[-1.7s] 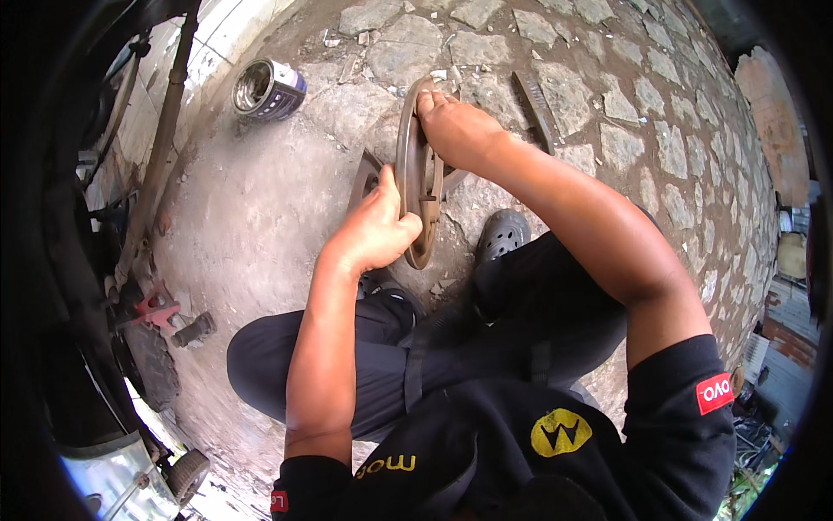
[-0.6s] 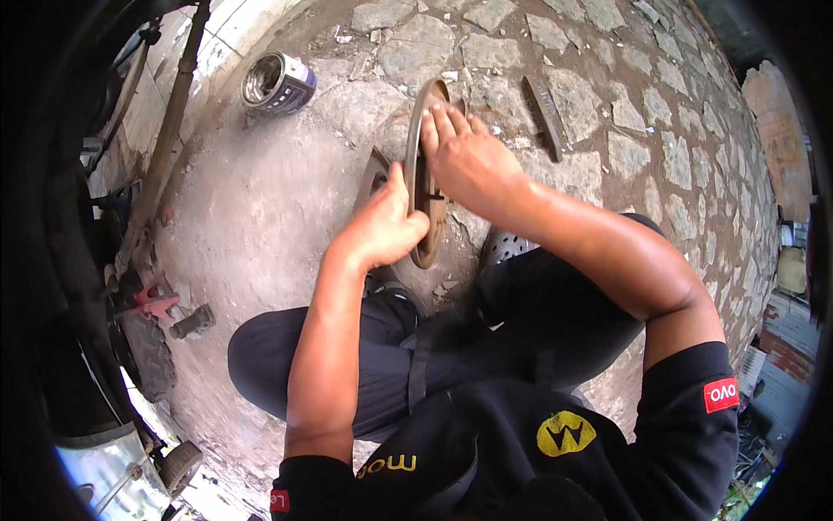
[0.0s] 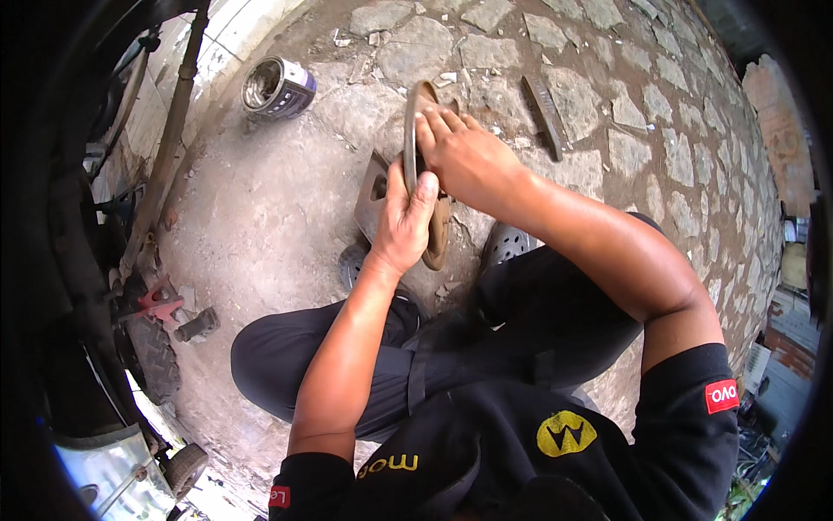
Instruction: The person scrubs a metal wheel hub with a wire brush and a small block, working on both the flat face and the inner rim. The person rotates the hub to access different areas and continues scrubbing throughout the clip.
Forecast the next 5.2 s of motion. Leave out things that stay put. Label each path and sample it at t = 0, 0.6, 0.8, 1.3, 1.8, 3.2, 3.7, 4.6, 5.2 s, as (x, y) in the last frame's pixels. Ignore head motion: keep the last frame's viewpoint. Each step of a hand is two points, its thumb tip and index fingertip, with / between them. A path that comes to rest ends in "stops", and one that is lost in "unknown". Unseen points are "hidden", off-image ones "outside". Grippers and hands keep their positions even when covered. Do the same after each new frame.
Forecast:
small brown sandpaper piece: (432, 107) (448, 97) (452, 96) (459, 84) (464, 96) (458, 100) (463, 86) (458, 85) (447, 86)
left hand: (426, 174)/(416, 141) (408, 134)/(422, 124) (411, 132)/(423, 124) (419, 135)/(426, 127) (424, 140)/(427, 128) (419, 144)/(421, 130) (422, 141)/(424, 128) (414, 131)/(420, 128) (405, 128)/(412, 129)
right hand: (435, 149)/(422, 108) (442, 142)/(437, 99) (446, 142)/(443, 98) (451, 129)/(452, 88) (458, 136)/(457, 97) (452, 139)/(453, 99) (456, 135)/(457, 91) (457, 130)/(453, 89) (443, 137)/(434, 95)

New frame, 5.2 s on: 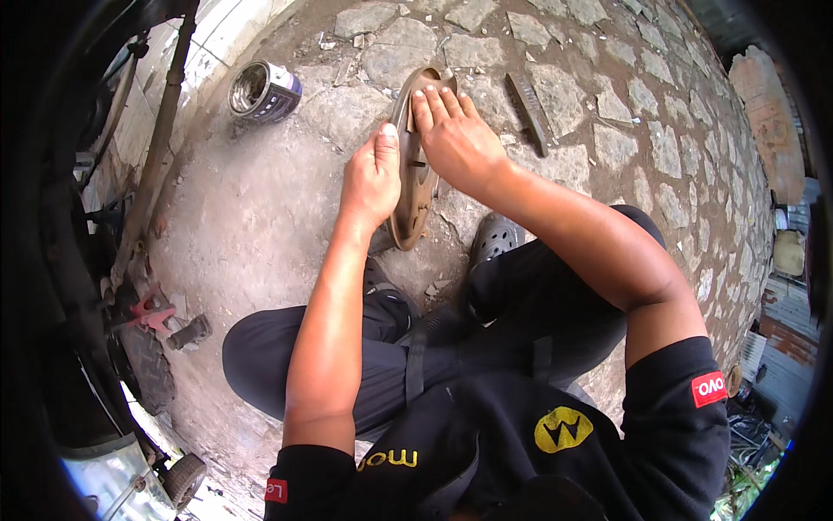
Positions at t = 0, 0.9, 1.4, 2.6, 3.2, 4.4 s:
small brown sandpaper piece: (431, 86) (436, 86) (430, 95) (432, 87) (447, 91) (444, 105)
left hand: (389, 128)/(397, 130) (398, 127)/(401, 123) (402, 124)/(407, 121) (401, 126)/(403, 128) (403, 127)/(406, 126) (405, 137)/(405, 131)
right hand: (427, 136)/(418, 96) (434, 134)/(423, 96) (435, 141)/(424, 102) (437, 133)/(425, 95) (471, 121)/(455, 92) (441, 145)/(434, 106)

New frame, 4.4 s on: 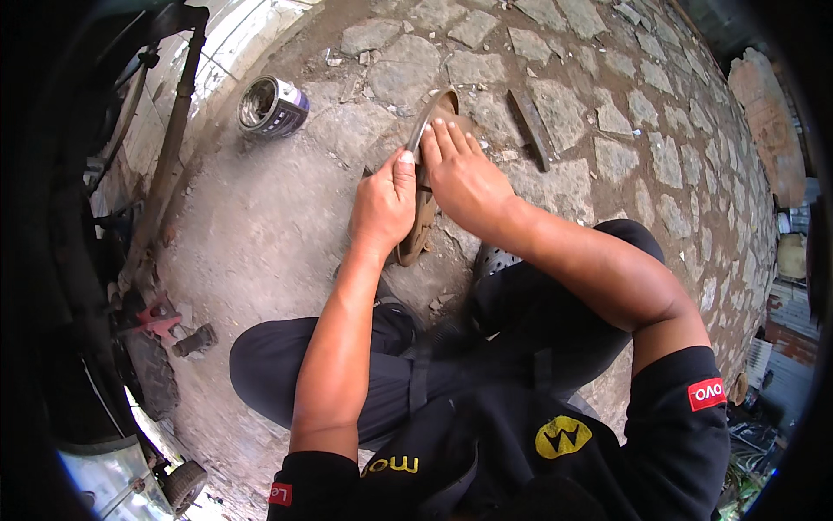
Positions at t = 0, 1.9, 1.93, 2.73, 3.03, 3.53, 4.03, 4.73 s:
small brown sandpaper piece: (445, 121) (455, 109) (461, 108) (446, 105) (440, 107) (441, 117) (460, 116) (441, 111)
right hand: (442, 161)/(435, 122) (452, 155)/(452, 115) (452, 152)/(454, 113) (464, 142)/(448, 107) (459, 142)/(443, 104) (448, 150)/(442, 114) (466, 137)/(456, 108) (461, 148)/(439, 106)

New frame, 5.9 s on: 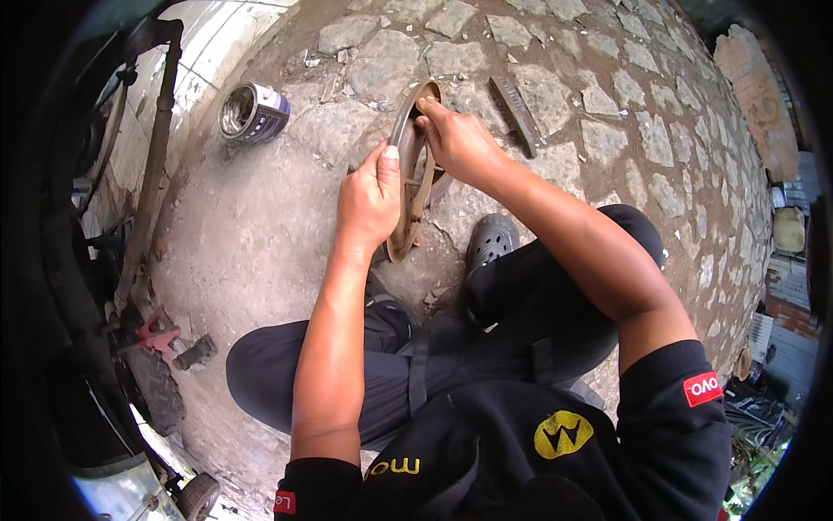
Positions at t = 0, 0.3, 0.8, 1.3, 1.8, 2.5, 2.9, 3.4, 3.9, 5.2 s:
small brown sandpaper piece: (423, 108) (418, 108) (422, 114) (426, 109) (433, 109) (435, 104) (412, 124) (425, 108) (416, 118) (417, 117)
right hand: (419, 125)/(420, 107) (417, 126)/(419, 114) (420, 124)/(421, 106) (419, 123)/(422, 105) (432, 109)/(432, 108) (435, 116)/(435, 103) (415, 148)/(410, 117) (426, 136)/(422, 106) (421, 151)/(405, 120) (420, 147)/(410, 117)

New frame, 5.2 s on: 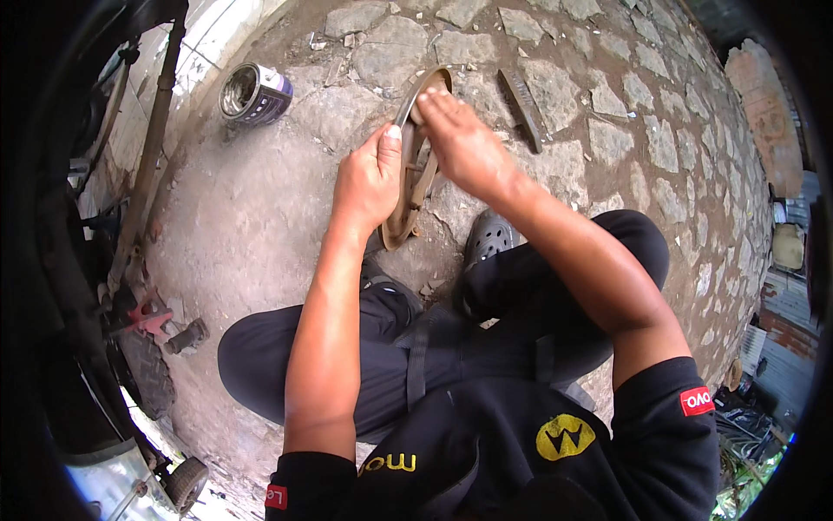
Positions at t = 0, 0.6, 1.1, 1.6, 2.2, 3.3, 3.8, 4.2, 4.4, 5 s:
small brown sandpaper piece: (423, 104) (455, 97) (421, 105) (429, 98) (425, 107) (431, 97) (423, 103) (423, 104) (418, 104) (425, 98)
right hand: (425, 135)/(416, 104) (455, 91)/(458, 82) (421, 134)/(421, 93) (425, 128)/(425, 100) (424, 133)/(420, 103) (426, 120)/(425, 93) (426, 126)/(422, 97) (422, 134)/(415, 104) (422, 128)/(414, 100) (427, 114)/(424, 90)

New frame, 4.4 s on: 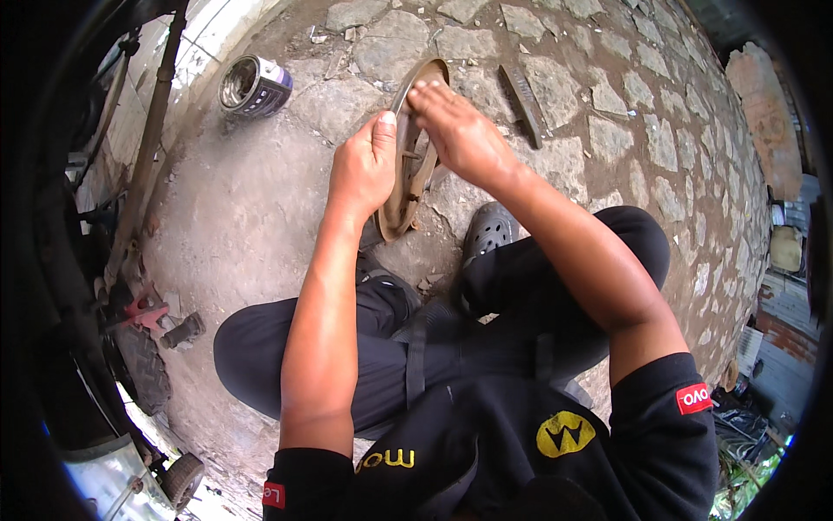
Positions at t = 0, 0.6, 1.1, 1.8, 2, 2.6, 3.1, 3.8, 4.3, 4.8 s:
rusty round metal hub plate: (411, 151) (414, 150) (412, 150) (397, 157) (413, 148) (414, 153) (413, 152) (415, 152) (420, 152) (393, 152)
small brown sandpaper piece: (419, 96) (426, 90) (427, 92) (403, 89) (428, 80) (429, 85) (424, 95) (435, 86) (470, 99) (486, 88)
left hand: (390, 116)/(393, 117) (393, 118)/(395, 119) (392, 120)/(392, 119) (350, 129)/(359, 140) (376, 122)/(380, 128) (390, 124)/(389, 120) (392, 125)/(391, 121) (390, 124)/(389, 119) (414, 131)/(406, 122) (373, 112)/(355, 104)
right hand: (423, 121)/(415, 92) (428, 106)/(425, 83) (428, 102)/(425, 84) (402, 95)/(397, 85) (422, 93)/(419, 80) (426, 102)/(424, 86) (427, 107)/(426, 91) (430, 94)/(427, 81) (476, 78)/(470, 82) (505, 57)/(489, 67)

